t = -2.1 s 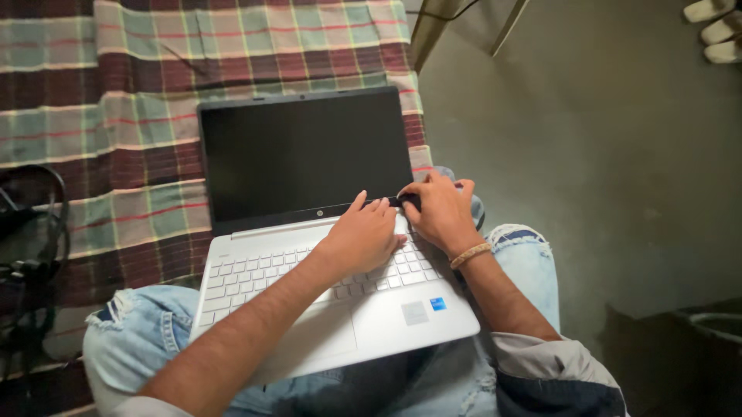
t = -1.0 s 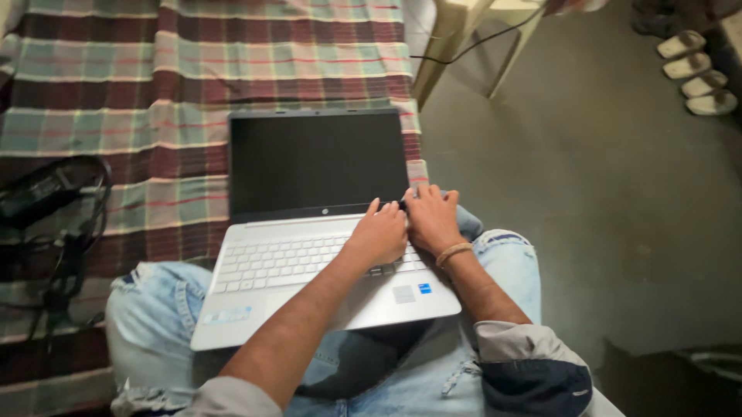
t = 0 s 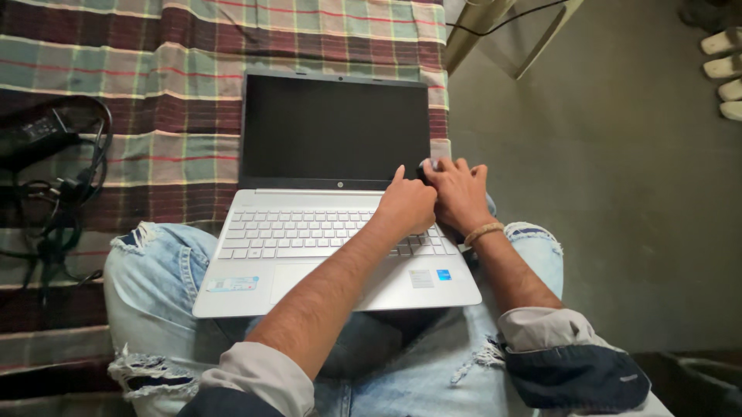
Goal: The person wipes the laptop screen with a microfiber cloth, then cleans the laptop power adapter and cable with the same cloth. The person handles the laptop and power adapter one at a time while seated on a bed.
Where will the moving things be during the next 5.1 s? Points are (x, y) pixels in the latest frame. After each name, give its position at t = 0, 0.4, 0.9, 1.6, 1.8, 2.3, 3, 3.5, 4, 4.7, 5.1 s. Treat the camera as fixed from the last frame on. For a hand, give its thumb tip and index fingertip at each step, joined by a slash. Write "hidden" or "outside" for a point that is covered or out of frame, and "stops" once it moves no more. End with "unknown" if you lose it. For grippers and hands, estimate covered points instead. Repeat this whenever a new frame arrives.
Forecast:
silver HP laptop: (339, 200) (339, 199) (340, 201) (342, 201) (339, 202) (339, 200) (339, 199) (339, 200) (340, 200) (341, 199) (324, 118)
grey and blue microfiber cloth: (487, 206) (433, 174) (447, 226) (485, 204) (438, 170) (441, 165) (444, 167) (454, 233) (484, 206) (459, 239) (454, 208)
left hand: (422, 211)/(421, 210) (424, 209)/(423, 205) (423, 206)/(424, 202) (423, 207)/(422, 204) (424, 204)/(423, 202) (428, 205)/(429, 201) (427, 204)/(429, 200) (431, 203)/(429, 199) (426, 205)/(425, 202) (237, 184)/(230, 197) (212, 128)/(225, 149)
right hand: (434, 197)/(426, 167) (440, 190)/(434, 182) (435, 193)/(427, 164) (435, 193)/(429, 157) (433, 203)/(426, 167) (442, 192)/(430, 167) (433, 193)/(428, 167) (438, 195)/(429, 168) (431, 186)/(425, 148) (422, 206)/(437, 210) (435, 153)/(433, 156)

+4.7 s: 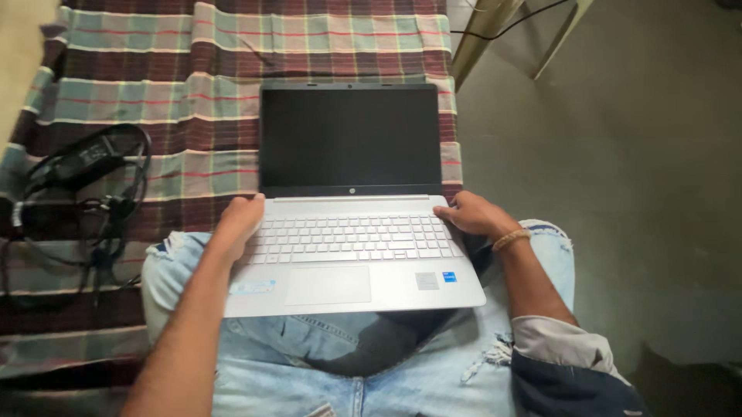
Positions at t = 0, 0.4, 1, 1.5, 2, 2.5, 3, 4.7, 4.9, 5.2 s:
silver HP laptop: (351, 205) (332, 129) (325, 60) (322, 81) stops
grey and blue microfiber cloth: (473, 241) (464, 210) (440, 178) (481, 192) (463, 212) (463, 211) (450, 199) (428, 240) (426, 229) (412, 231)
black power adapter brick with thin cable: (83, 162) (83, 162) (83, 162) (83, 162) (199, 163) (310, 191) (329, 199) (359, 196) (303, 188) (265, 187)
black power cord with three-pin plug: (116, 203) (116, 203) (116, 203) (116, 203) (116, 203) (188, 176) (215, 173) hidden (53, 105) (80, 124)
left hand: (259, 196)/(254, 208) (236, 146)/(248, 165) (236, 54)/(228, 73) (226, 126)/(207, 116) (273, 167)/(275, 176) (303, 200)/(313, 176) (307, 170)/(301, 185) unknown
right hand: (433, 209)/(451, 213) (442, 157)/(441, 160) (405, 133)/(415, 109) (430, 134)/(460, 119) (390, 176)/(392, 177) (376, 210)/(380, 195) (351, 209)/(357, 170) (367, 230)/(390, 192) (324, 238)/(327, 196) (299, 212)/(294, 205)

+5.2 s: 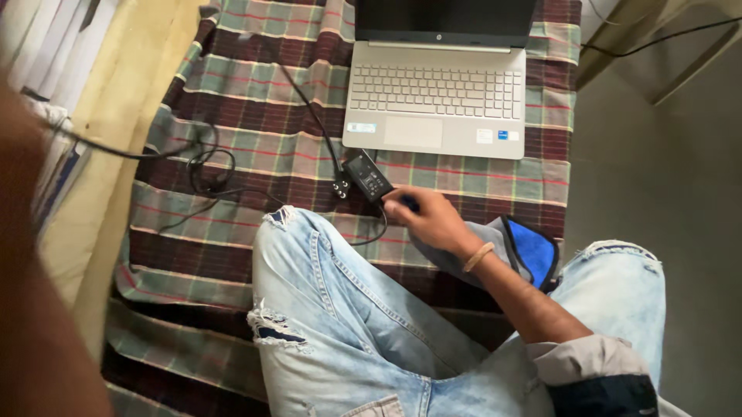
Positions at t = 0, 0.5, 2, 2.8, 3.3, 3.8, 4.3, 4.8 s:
grey and blue microfiber cloth: (504, 249) (472, 252) (508, 223) (496, 225) (490, 234) (499, 226) (493, 245) (459, 249)
black power adapter brick with thin cable: (369, 177) (380, 178) (367, 175) (382, 190) (276, 178) (236, 176) (229, 177) (229, 177)
black power cord with three-pin plug: (220, 93) (423, 131) (558, 120) (556, 147) (529, 156) (581, 148) (509, 166) (464, 210)
left hand: (119, 68)/(117, 55) (368, 195)/(379, 225) (138, 187)/(145, 180) (371, 214)/(390, 178) (279, 197)/(285, 164) (237, 197)/(236, 157) (400, 152)/(380, 138) (370, 150)/(356, 149)
right hand: (389, 207)/(383, 199) (435, 158)/(433, 180) (633, 132)/(588, 154) (581, 145)/(556, 174) (577, 144)/(546, 167) (609, 144)/(578, 158) (498, 208)/(504, 224) (394, 266)/(403, 242)

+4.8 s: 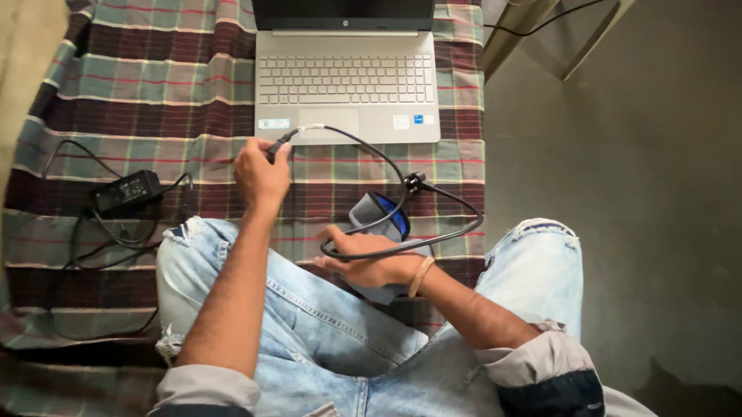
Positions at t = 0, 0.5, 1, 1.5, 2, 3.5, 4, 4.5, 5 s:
grey and blue microfiber cloth: (385, 237) (402, 265) (438, 216) (419, 214) (430, 216) (391, 224) (412, 231) (404, 228) (426, 223)
black power cord with three-pin plug: (388, 197) (361, 191) (322, 198) (315, 183) (305, 178) (304, 169) (305, 171) (297, 174) (306, 177)
left hand: (288, 145)/(272, 146) (452, 204)/(421, 206) (382, 165)/(386, 168) (371, 147)/(391, 151) (357, 139)/(379, 150) (369, 141)/(393, 133) (369, 137)/(394, 138) (370, 144)/(386, 142) (387, 151)/(395, 142)
right hand: (319, 264)/(330, 238) (338, 347)/(317, 310) (443, 147)/(441, 149) (390, 157)/(387, 133) (378, 199)/(368, 184) (387, 169)/(380, 147) (403, 178)/(393, 169) (379, 179)/(374, 159) (427, 157)/(421, 160)

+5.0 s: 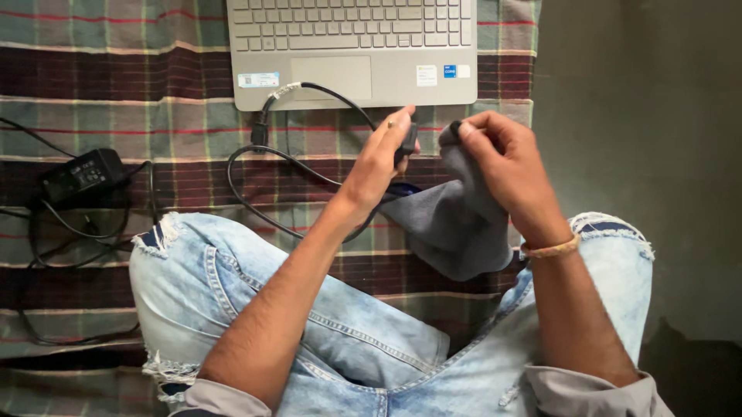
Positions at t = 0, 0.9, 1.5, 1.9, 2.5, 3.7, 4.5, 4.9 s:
grey and blue microfiber cloth: (454, 220) (442, 218) (438, 229) (436, 227) (445, 216) stops
left hand: (407, 124)/(415, 106) (410, 151)/(400, 122) (411, 156)/(400, 132) (416, 156)/(404, 129) (427, 143)/(406, 117) (420, 154)/(406, 126) (420, 159)/(410, 131) (419, 160)/(408, 133)
right hand: (460, 133)/(451, 136) (425, 144)/(426, 135) (421, 151)/(426, 140) (427, 139)/(434, 132) (438, 130)/(435, 126) (430, 147)/(430, 140) (433, 139)/(438, 137) (433, 143)/(439, 143)

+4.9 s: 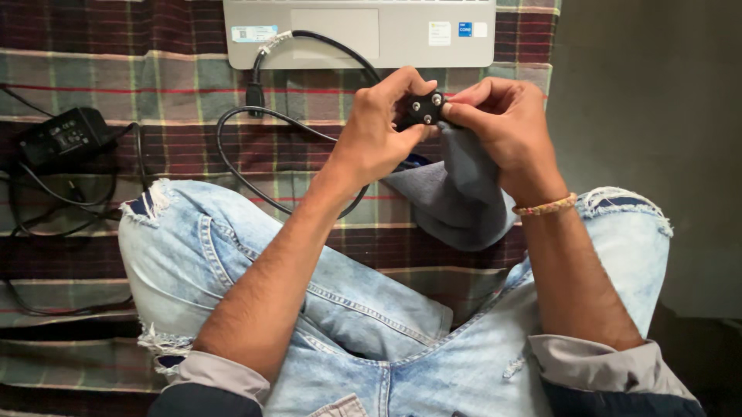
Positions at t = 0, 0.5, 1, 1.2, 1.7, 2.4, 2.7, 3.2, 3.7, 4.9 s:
grey and blue microfiber cloth: (458, 191) (474, 187) (454, 187) (462, 189) (461, 187) (449, 195) (447, 192) (454, 173) (455, 178) (446, 190)
black power cord with three-pin plug: (296, 119) (311, 122) (309, 127) (314, 125) (332, 127) (312, 119) (318, 119) (314, 120) (315, 119) (306, 121)
left hand: (432, 126)/(421, 95) (455, 134)/(459, 90) (437, 104)/(433, 84) (436, 102)/(430, 85) (435, 82)/(446, 83) (400, 69)/(414, 77) (413, 73)/(415, 75) (389, 69)/(405, 79) (404, 76)/(421, 88) (373, 58)/(402, 89)
right hand: (448, 107)/(454, 107) (487, 99)/(494, 100) (445, 102)/(437, 80) (451, 114)/(441, 99) (466, 85)/(472, 68) (413, 139)/(408, 124) (439, 109)/(440, 104) (464, 70)/(469, 58) (444, 94)/(448, 89) (411, 121)/(412, 113)

